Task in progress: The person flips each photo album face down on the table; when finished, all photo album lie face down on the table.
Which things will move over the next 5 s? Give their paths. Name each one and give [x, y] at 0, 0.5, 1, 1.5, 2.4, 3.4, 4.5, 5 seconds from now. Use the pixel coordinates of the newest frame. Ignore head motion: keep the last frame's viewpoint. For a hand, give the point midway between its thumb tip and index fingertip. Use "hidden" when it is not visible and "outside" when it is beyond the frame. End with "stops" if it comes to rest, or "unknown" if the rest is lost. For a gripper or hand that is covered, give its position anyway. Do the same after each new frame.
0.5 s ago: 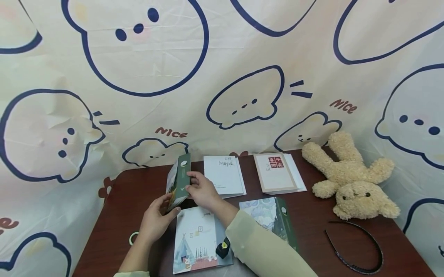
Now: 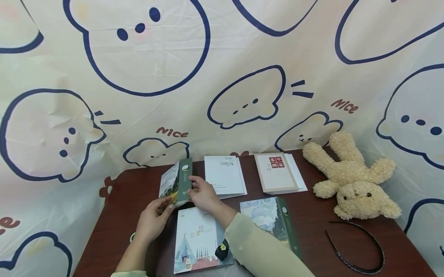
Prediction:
left hand: [167, 201] [166, 203] [165, 204] [164, 205] [166, 205] [182, 191] [204, 185] [206, 187]
right hand: [183, 183] [184, 187] [184, 191] [184, 193] [180, 193] [197, 193] [226, 185] [226, 186]

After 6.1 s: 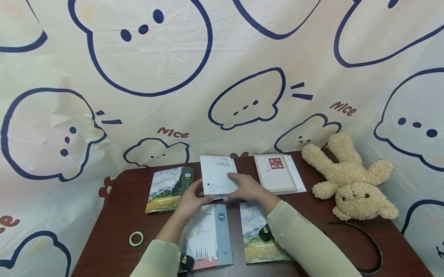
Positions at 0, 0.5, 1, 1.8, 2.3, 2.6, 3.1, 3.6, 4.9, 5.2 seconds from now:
white photo album with small dark lettering: [219, 176] [216, 174] [212, 173] [203, 174] [199, 173] [197, 173] [197, 172] [203, 171] [216, 173] [219, 175]
left hand: [204, 188] [202, 183] [197, 179] [192, 177] [191, 177] [191, 176] [193, 177] [197, 181] [209, 190] [210, 194]
right hand: [221, 186] [218, 185] [213, 187] [206, 189] [203, 189] [201, 190] [201, 183] [206, 175] [220, 174] [225, 175]

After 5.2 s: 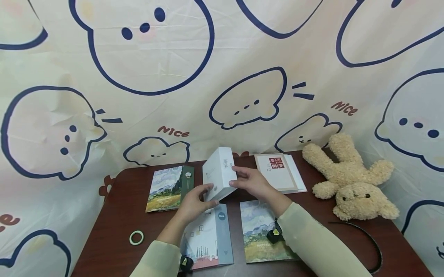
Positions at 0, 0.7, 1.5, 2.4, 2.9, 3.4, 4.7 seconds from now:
left hand: [211, 193] [211, 197] [208, 199] [207, 198] [211, 193] [219, 187] [252, 185]
right hand: [226, 175] [231, 179] [230, 185] [231, 186] [233, 184] [246, 180] [282, 177]

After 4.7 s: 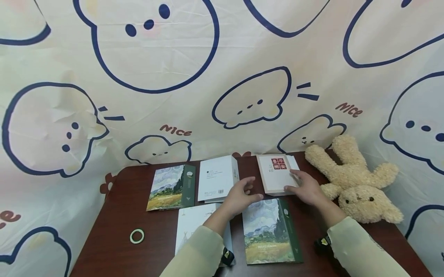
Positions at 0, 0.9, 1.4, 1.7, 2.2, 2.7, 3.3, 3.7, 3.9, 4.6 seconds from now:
beige photo album with red square characters: [279, 174] [278, 174] [278, 174] [277, 174] [274, 175] [269, 175] [263, 173] [260, 172] [260, 171] [257, 170]
left hand: [254, 186] [262, 185] [264, 185] [263, 184] [260, 184] [255, 183] [248, 182] stops
right hand: [284, 178] [288, 179] [288, 180] [288, 181] [283, 182] [277, 181] [269, 183] [267, 182] [266, 182] [260, 181]

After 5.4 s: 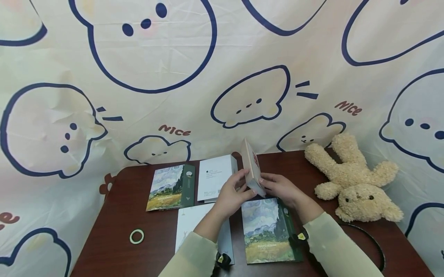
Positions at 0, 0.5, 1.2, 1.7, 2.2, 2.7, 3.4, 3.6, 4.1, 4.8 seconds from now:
beige photo album with red square characters: [253, 168] [250, 167] [248, 166] [254, 165] [257, 167] [261, 168] [266, 169] [266, 170] [266, 171] [263, 173]
left hand: [248, 179] [246, 178] [247, 177] [251, 178] [254, 185] [257, 191] [257, 196] [258, 197] [256, 197] [254, 196]
right hand: [254, 177] [251, 176] [248, 167] [253, 165] [258, 167] [266, 169] [273, 171] [276, 171] [279, 172] [278, 176]

